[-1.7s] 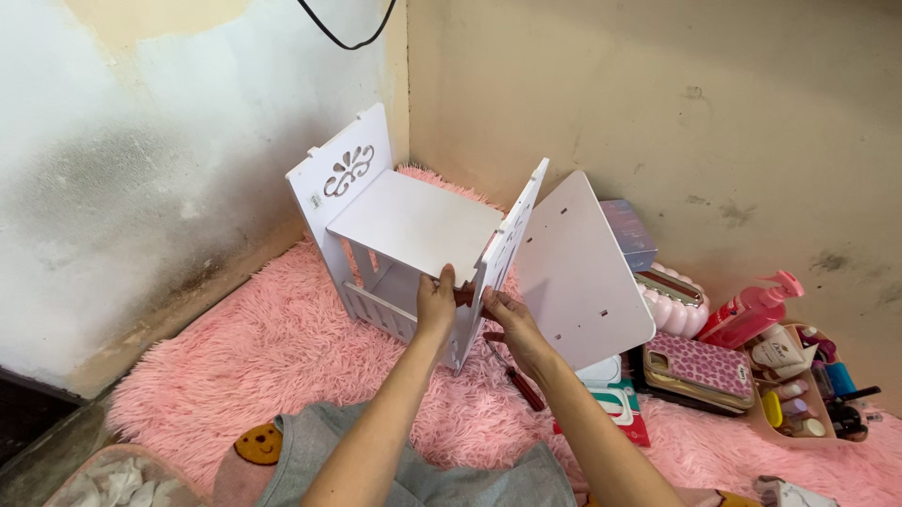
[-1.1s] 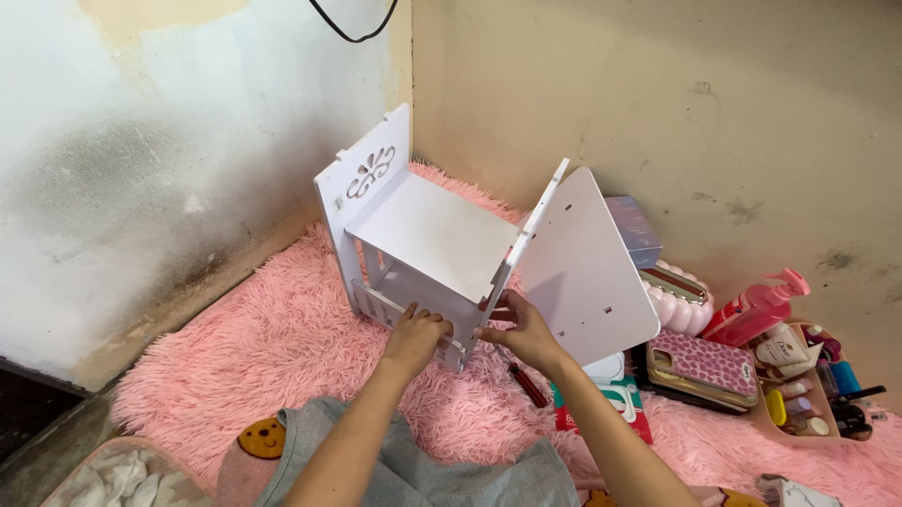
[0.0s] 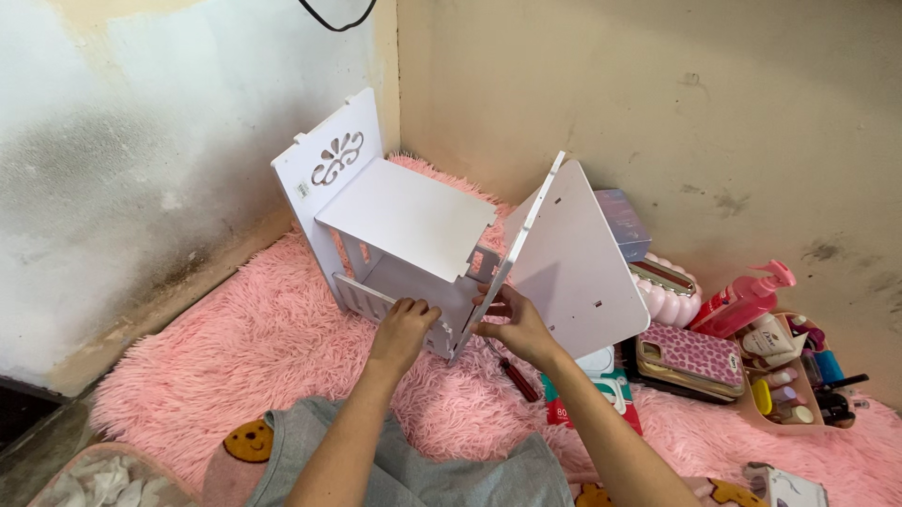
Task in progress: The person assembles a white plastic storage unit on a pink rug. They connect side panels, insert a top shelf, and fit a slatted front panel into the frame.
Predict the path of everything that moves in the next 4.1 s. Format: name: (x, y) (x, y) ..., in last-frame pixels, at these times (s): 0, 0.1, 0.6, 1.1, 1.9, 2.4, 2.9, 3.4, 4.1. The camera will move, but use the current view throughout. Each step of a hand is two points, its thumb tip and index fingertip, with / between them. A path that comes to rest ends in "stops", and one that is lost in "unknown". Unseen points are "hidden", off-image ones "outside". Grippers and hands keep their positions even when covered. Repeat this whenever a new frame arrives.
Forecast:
left hand: (425, 327)/(434, 316) (420, 319)/(434, 307) (422, 319)/(441, 305) (426, 322)/(444, 308) (433, 332)/(445, 319) (434, 329)/(442, 325) (431, 333)/(439, 330) (442, 346)/(446, 339) (465, 345)/(449, 331)
right hand: (473, 329)/(481, 287) (474, 330)/(482, 288) (475, 329)/(484, 288) (475, 327)/(484, 287) (471, 325)/(479, 288) (468, 329)/(473, 295) (468, 333)/(471, 307) stops

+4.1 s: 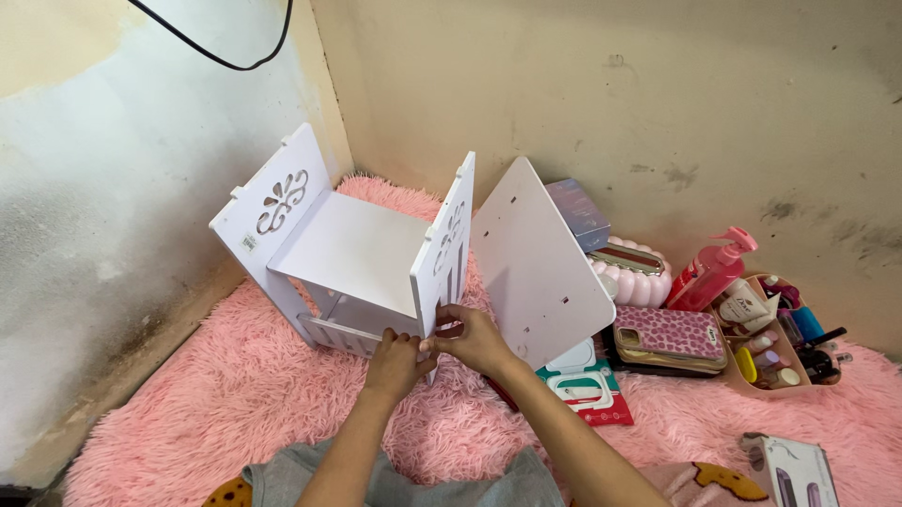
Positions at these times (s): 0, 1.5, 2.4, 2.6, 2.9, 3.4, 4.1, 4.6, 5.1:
white plastic storage unit: (361, 266) (369, 272) (377, 272) (376, 272) (383, 269) (389, 272) (387, 272) (373, 268) (383, 248)
left hand: (434, 362)/(418, 350) (323, 313)/(304, 321) (316, 308)/(299, 308) (314, 311)/(301, 325) (334, 347)/(315, 326) (331, 334)/(312, 323) (331, 335)/(310, 325) (317, 321)/(287, 301) (316, 280)/(288, 255)
right hand: (422, 350)/(431, 322) (433, 367)/(432, 335) (430, 370)/(440, 337) (428, 373)/(440, 338) (433, 372)/(445, 347) (439, 371)/(446, 353) (438, 368)/(446, 338) (427, 365)/(433, 337) (387, 380)/(407, 357)

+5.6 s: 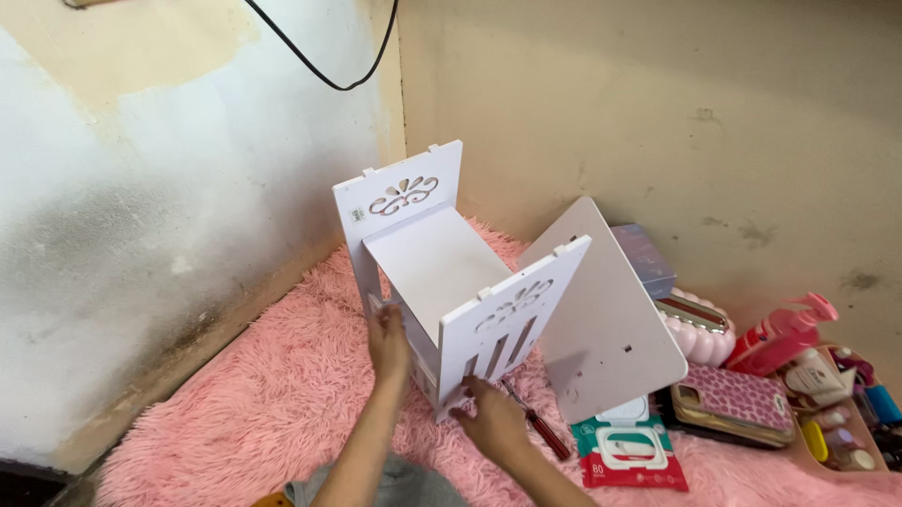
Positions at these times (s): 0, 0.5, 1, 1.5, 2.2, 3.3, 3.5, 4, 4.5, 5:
left hand: (396, 305)/(389, 307) (442, 336)/(432, 321) (475, 347)/(450, 325) (471, 357)/(450, 335) (405, 348)/(395, 329) stops
right hand: (454, 414)/(463, 391) (534, 330)/(553, 273) (525, 314)/(525, 285) (530, 315)/(526, 292) (492, 341)/(499, 326) (489, 338)/(487, 318) (487, 336)/(488, 318) (498, 356)/(515, 299) (490, 330)/(493, 313) (490, 331)/(494, 316)

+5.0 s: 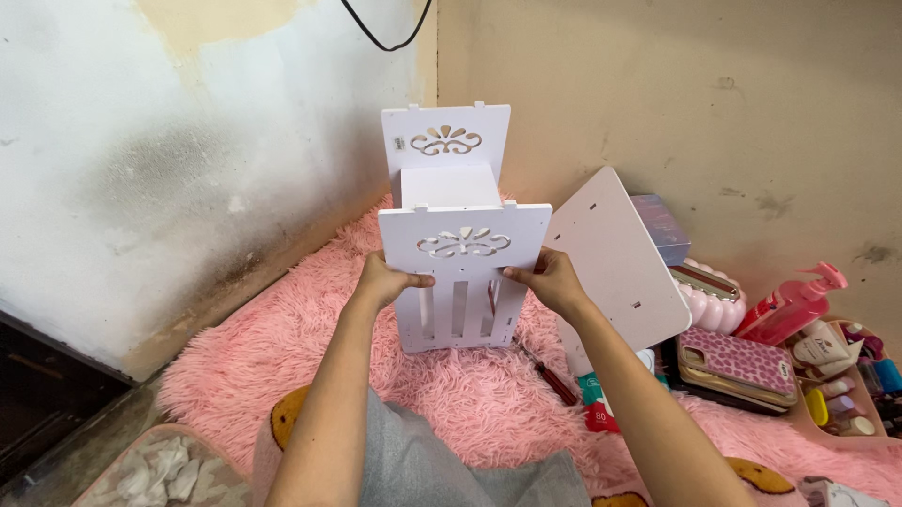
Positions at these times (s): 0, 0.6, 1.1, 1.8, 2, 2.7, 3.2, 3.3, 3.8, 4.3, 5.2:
white plastic storage unit: (454, 225) (456, 232) (489, 225) (484, 230) (482, 232) (486, 229) (468, 220) (461, 218) (439, 232) (440, 228) (435, 225)
left hand: (432, 285)/(420, 262) (434, 289)/(425, 267) (462, 279)/(452, 259) (456, 280)/(446, 266) (457, 280)/(446, 264) (447, 266)/(440, 257) (420, 244)/(418, 239) (410, 236)/(410, 234) (374, 243)/(366, 239) (452, 340)/(440, 343) (515, 254)/(498, 238)
right hand: (508, 273)/(512, 263) (502, 283)/(506, 266) (531, 279)/(536, 270) (530, 289)/(538, 257) (527, 287)/(535, 260) (529, 284)/(534, 268) (496, 279)/(507, 264) (485, 278)/(498, 262) (468, 321)/(469, 273) (515, 316)/(522, 266) (523, 240)/(525, 227)

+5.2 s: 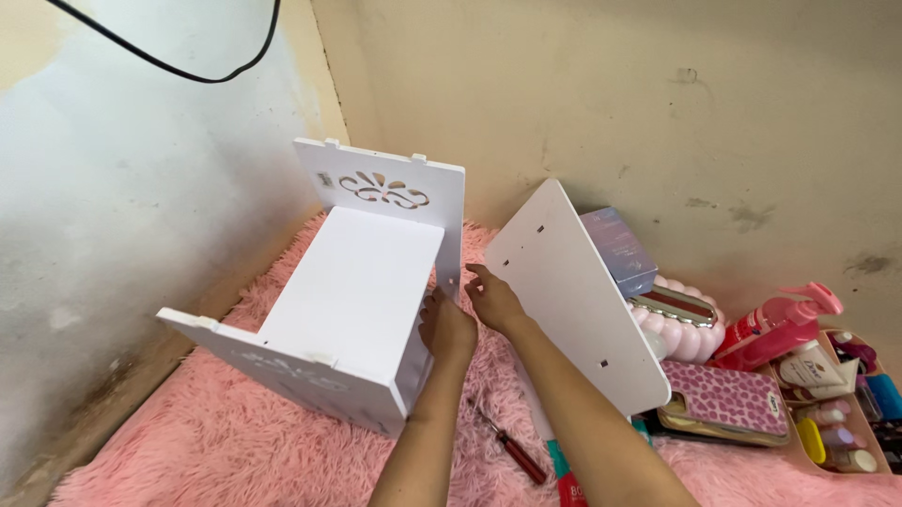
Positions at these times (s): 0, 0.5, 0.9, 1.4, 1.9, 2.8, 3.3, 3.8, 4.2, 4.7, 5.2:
left hand: (460, 308)/(438, 288) (447, 302)/(444, 297) (444, 301)/(445, 299) (442, 297)/(448, 299) (450, 302)/(447, 300) (437, 315)/(439, 314) stops
right hand: (469, 287)/(469, 267) (460, 278)/(462, 279) (459, 278)/(461, 281) (459, 279)/(462, 279) (459, 280)/(459, 277) (468, 310)/(458, 287) (467, 306)/(458, 295) stops

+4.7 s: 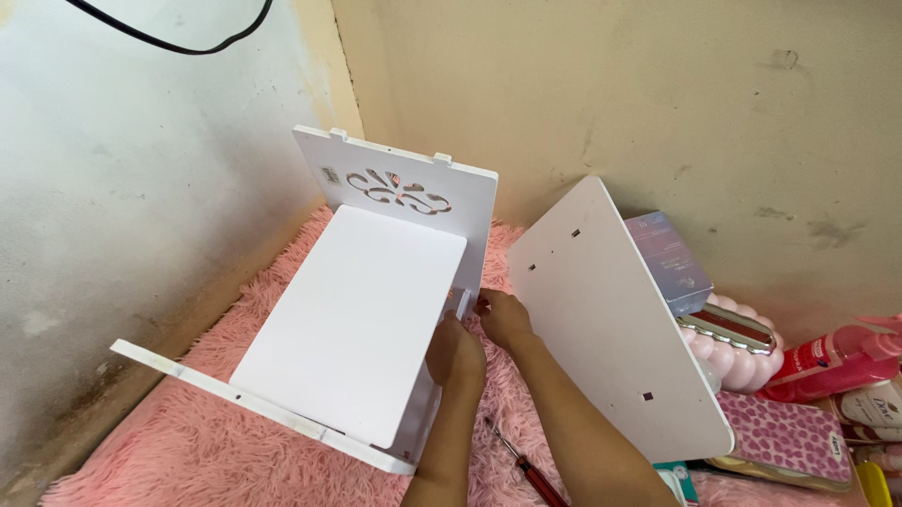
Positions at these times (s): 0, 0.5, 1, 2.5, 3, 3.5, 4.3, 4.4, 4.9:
white plastic storage unit: (355, 308) (353, 310) (353, 311) (359, 300) (370, 307) (369, 316) (383, 296) (385, 296) (391, 299)
left hand: (457, 329)/(457, 323) (461, 326)/(458, 322) (469, 322)/(462, 325) (466, 324)/(451, 318) (495, 439)/(474, 378) (412, 499)/(410, 491) (433, 465)/(418, 475) (435, 471)/(417, 477) (390, 484)/(380, 481)
right hand: (482, 310)/(476, 302) (484, 310)/(475, 303) (476, 319)/(475, 305) (478, 317)/(473, 274) (478, 377)/(479, 328) (445, 489)/(432, 412) (450, 428)/(440, 428) (449, 432)/(440, 432) (453, 481)/(443, 421)

